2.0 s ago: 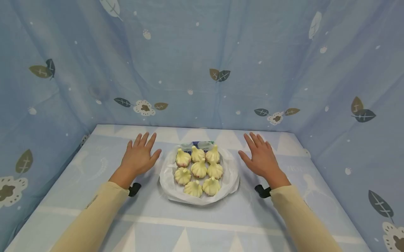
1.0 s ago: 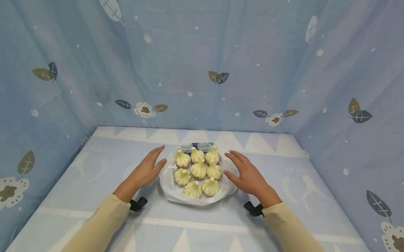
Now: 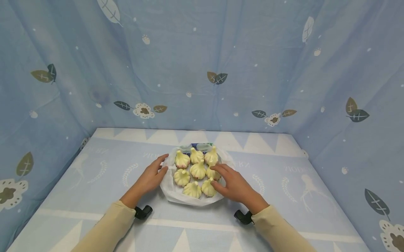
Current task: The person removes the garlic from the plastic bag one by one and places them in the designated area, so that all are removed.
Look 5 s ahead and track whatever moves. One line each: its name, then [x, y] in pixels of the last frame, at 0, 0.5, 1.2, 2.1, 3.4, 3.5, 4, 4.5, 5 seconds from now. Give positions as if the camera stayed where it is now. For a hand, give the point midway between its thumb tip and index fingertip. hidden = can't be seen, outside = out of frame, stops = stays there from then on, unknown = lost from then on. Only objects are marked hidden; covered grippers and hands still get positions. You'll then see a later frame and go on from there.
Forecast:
garlic bulb: [208, 188] [208, 188] [208, 186] [216, 175] [247, 157] [249, 156] [260, 152] [270, 154] [277, 156]
right hand: [208, 176] [204, 182] [205, 182] [216, 170] [251, 152] [252, 152] [263, 149] [273, 150] [280, 152]

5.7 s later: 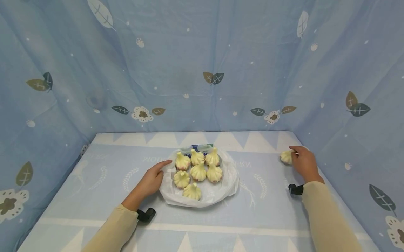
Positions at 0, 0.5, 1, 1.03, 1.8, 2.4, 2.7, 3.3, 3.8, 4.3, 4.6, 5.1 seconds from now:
right hand: [291, 151] [291, 151] [290, 152] [290, 152] [285, 148] [268, 146] [258, 146] [239, 149] [227, 154] [217, 158] [213, 160] [209, 164]

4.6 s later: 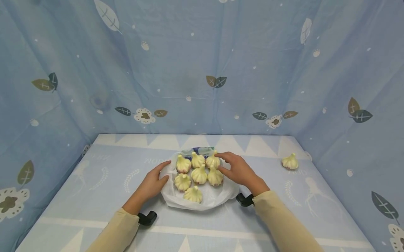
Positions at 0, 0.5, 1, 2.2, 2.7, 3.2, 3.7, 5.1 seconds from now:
garlic bulb: [215, 177] [215, 177] [214, 177] [215, 178] [220, 173] [229, 167] [241, 161] [270, 159]
right hand: [214, 163] [210, 166] [209, 169] [211, 171] [217, 166] [227, 161] [241, 154] [271, 152]

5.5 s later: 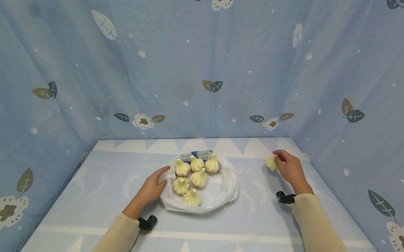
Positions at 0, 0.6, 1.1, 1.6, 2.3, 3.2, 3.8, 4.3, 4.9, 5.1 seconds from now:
right hand: [274, 155] [279, 158] [277, 159] [272, 159] [255, 158] [224, 167] [203, 181] [193, 189] stops

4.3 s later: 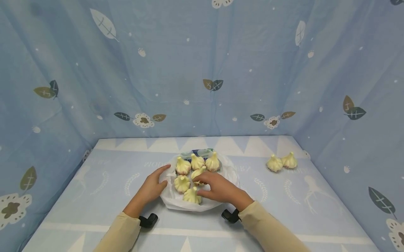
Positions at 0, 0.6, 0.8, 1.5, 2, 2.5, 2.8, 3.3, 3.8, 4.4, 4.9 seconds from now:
garlic bulb: [193, 196] [192, 195] [194, 194] [201, 185] [210, 174] [222, 164] [229, 159] [239, 153] [247, 149] [256, 149] [262, 150]
right hand: [193, 188] [190, 191] [191, 189] [202, 180] [210, 169] [221, 158] [228, 154] [239, 147] [248, 143] [258, 143] [264, 143]

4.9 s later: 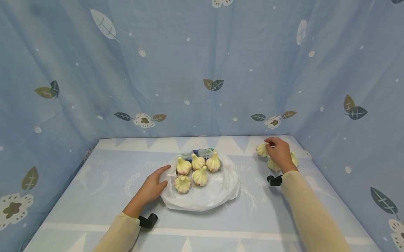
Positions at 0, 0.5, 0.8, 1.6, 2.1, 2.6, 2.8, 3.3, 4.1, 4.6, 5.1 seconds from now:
right hand: [265, 143] [270, 143] [271, 144] [271, 140] [258, 137] [245, 138] [239, 139] [226, 147] [209, 161] [203, 168] [201, 171]

